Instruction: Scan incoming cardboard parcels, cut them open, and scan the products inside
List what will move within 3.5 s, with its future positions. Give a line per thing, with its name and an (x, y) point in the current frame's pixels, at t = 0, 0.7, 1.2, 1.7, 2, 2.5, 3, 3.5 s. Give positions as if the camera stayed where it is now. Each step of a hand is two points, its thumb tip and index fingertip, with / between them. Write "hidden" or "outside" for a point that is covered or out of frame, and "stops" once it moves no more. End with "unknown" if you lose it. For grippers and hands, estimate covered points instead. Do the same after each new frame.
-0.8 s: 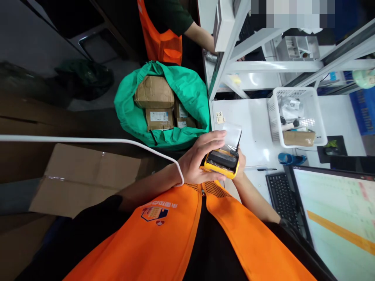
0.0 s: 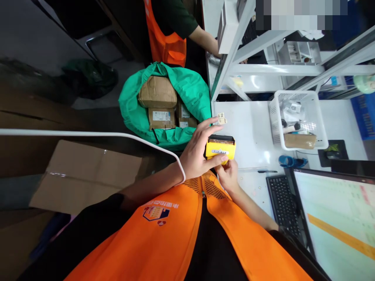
yellow portable label printer: (220, 149) (220, 149) (221, 150) (222, 154) (222, 154) (223, 156) (223, 161) (225, 165)
left hand: (229, 159)/(225, 128) (227, 153)/(225, 133) (229, 160)/(226, 133) (231, 167)/(229, 147) (231, 166)/(229, 149) (230, 168)/(230, 152) (230, 175)/(230, 155) (230, 179)/(230, 166)
right hand: (214, 161)/(215, 158) (215, 162)/(216, 157) (216, 162)/(218, 159) (219, 164)/(221, 159) (219, 164)/(222, 160) (219, 165)/(221, 159) (219, 168)/(224, 161) (221, 168)/(230, 165)

